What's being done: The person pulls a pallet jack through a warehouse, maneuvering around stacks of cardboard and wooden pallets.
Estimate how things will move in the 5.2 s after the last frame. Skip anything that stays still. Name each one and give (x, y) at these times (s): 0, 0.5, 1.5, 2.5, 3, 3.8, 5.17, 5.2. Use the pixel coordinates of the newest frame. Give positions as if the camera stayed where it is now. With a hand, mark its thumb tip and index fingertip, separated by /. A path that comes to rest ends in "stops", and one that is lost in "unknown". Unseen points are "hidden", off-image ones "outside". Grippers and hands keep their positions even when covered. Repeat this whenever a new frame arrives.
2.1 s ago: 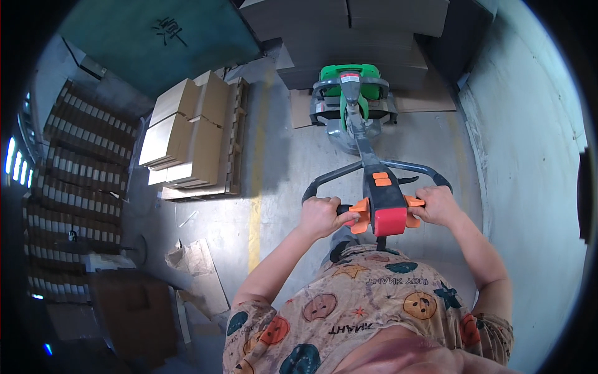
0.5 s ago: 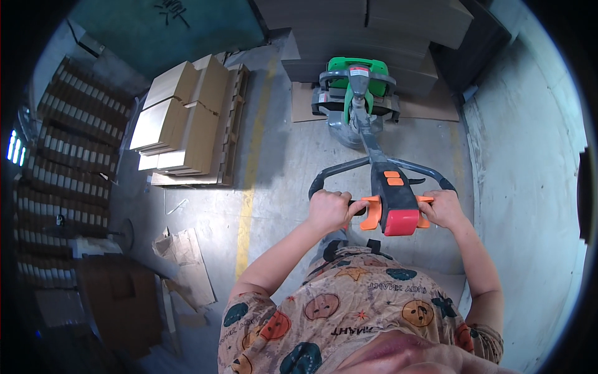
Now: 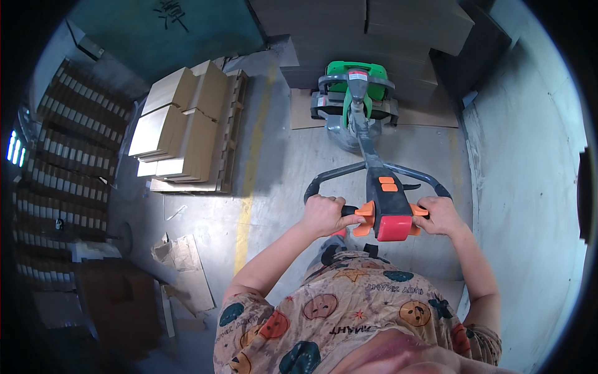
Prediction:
green electric pallet jack: (359, 114) (371, 122) (376, 106) (384, 103) (377, 106) (380, 106) (385, 102) (385, 103)
left hand: (360, 223)/(333, 213) (365, 211)/(342, 197) (364, 200)/(337, 189) (359, 185)/(333, 172) (341, 177)/(315, 162) (339, 174)/(314, 160) (349, 192)/(321, 173) (348, 193)/(321, 175)
right hand: (410, 220)/(423, 211) (413, 173)/(402, 168) (413, 158)/(398, 164) (413, 141)/(396, 153) (391, 145)/(378, 149) (391, 144)/(380, 142) (398, 181)/(395, 165) (399, 182)/(396, 166)

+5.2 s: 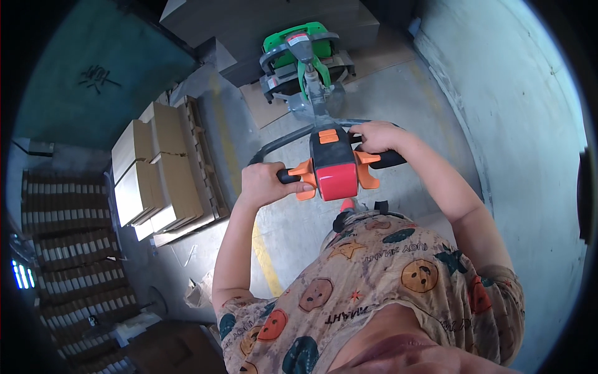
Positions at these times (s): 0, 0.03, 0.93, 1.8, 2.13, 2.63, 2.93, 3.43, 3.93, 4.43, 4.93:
green electric pallet jack: (311, 79) (311, 81) (318, 80) (287, 99) (292, 101) (329, 86) (338, 82) (340, 92) (321, 113) (324, 113) (328, 118)
left hand: (309, 189)/(277, 181) (310, 190)/(278, 182) (310, 200)/(279, 192) (295, 177)/(283, 170) (311, 180)/(295, 173) (365, 186)/(339, 179) (386, 193)/(357, 181) (384, 217)/(355, 207) (344, 228)/(322, 220) (348, 236)/(321, 231) (356, 212)/(329, 207)
right hand: (362, 151)/(354, 135) (364, 152)/(356, 135) (386, 193)/(362, 158) (365, 156)/(361, 147) (371, 156)/(368, 146) (421, 154)/(416, 143) (442, 166)/(438, 147) (441, 185)/(434, 171) (402, 198)/(400, 179) (369, 162)/(379, 169) (403, 153)/(393, 155)

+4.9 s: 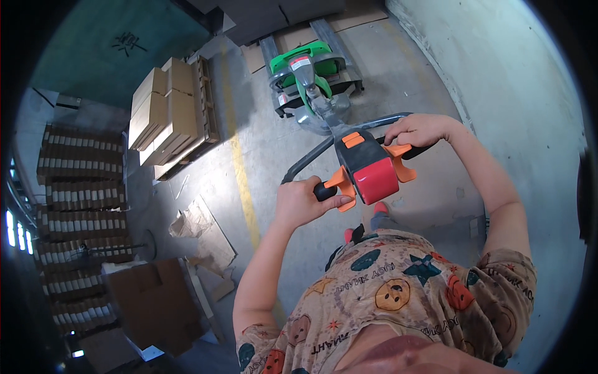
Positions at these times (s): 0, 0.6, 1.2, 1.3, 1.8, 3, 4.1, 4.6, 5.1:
green electric pallet jack: (318, 101) (319, 102) (321, 109) (324, 116) (321, 141) (306, 129) (320, 182) (331, 176) (328, 149)
left hand: (345, 202)/(316, 195) (350, 192)/(319, 181) (367, 211)/(331, 204) (361, 212)/(326, 206) (279, 215)/(275, 224) (337, 226)/(315, 222) (400, 243)/(392, 259) (395, 236)/(395, 255) (315, 241)/(307, 246)
right hand: (399, 140)/(389, 143) (415, 162)/(417, 133) (433, 179)/(432, 156) (429, 188)/(432, 156) (362, 185)/(380, 172) (401, 183)/(403, 163) (451, 168)/(457, 143) (433, 164)/(446, 142) (384, 216)/(400, 203)

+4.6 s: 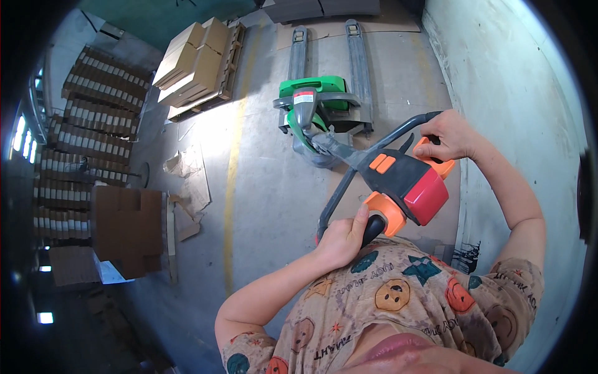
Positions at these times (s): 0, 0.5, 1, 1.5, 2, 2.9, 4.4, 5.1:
green electric pallet jack: (320, 136) (326, 117) (318, 90) (329, 66) (335, 68) (326, 60) (317, 67) (319, 59)
left hand: (362, 206)/(359, 235) (290, 195)/(281, 202) (284, 132)/(270, 145) (298, 100)/(282, 112) (340, 125)/(321, 135) (324, 130)/(301, 134) (324, 150)/(302, 154) (313, 165)/(288, 159)
right hand: (415, 153)/(435, 142) (358, 189)/(378, 188) (341, 143)/(365, 161) (354, 108)/(377, 123) (402, 132)/(418, 144) (386, 132)/(403, 135) (389, 152)/(405, 151) (376, 169)/(398, 162)

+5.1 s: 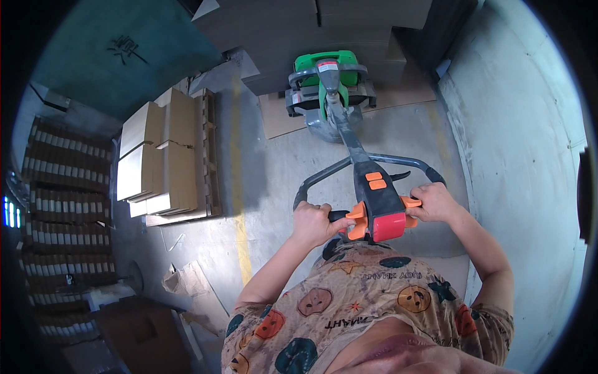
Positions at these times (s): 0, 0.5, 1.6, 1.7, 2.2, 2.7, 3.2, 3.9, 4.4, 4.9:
green electric pallet jack: (335, 108) (341, 120) (343, 113) (343, 112) (345, 111) (345, 111) (341, 111) (350, 104) stops
left hand: (353, 223)/(323, 218) (344, 226)/(319, 208) (347, 201)/(320, 186) (347, 200)/(320, 185) (355, 193)/(329, 176) (357, 193)/(330, 179) (354, 193)/(325, 180) (357, 185)/(331, 167) (355, 188)/(331, 170) (349, 188)/(326, 171)
right hand: (404, 213)/(420, 200) (392, 184)/(382, 169) (379, 141)/(367, 151) (380, 140)/(367, 151) (388, 129)/(376, 141) (389, 130)/(376, 140) (386, 129)/(373, 141) (390, 123)/(374, 134) (388, 127)/(376, 138) (383, 129)/(369, 139)

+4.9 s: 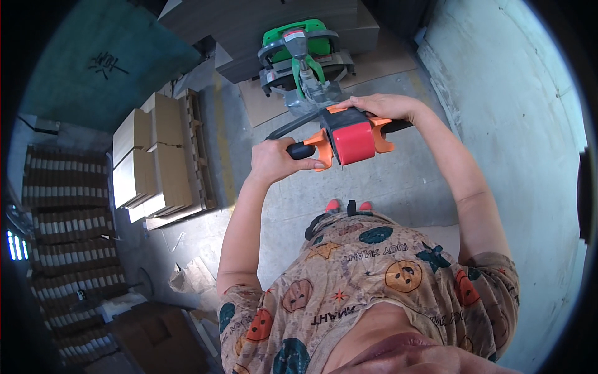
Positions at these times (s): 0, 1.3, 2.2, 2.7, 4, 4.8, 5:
green electric pallet jack: (306, 77) (293, 79) (309, 63) (322, 68) (308, 65) (358, 62) (364, 66)
large stack of dark cardboard sheets: (280, 11) (280, 11) outside outside outside outside outside
left hand: (321, 168)/(294, 152) (306, 168)/(285, 156) (290, 171)/(279, 165) (296, 173)/(291, 168) (288, 174)/(280, 173) (327, 165)/(321, 160) (326, 167)/(321, 158)
right hand: (351, 96)/(338, 110) (381, 155)/(379, 138) (379, 175)/(387, 150) (385, 178)/(391, 156) (379, 188)/(385, 163) (414, 176)/(417, 158) (411, 177)/(414, 158)

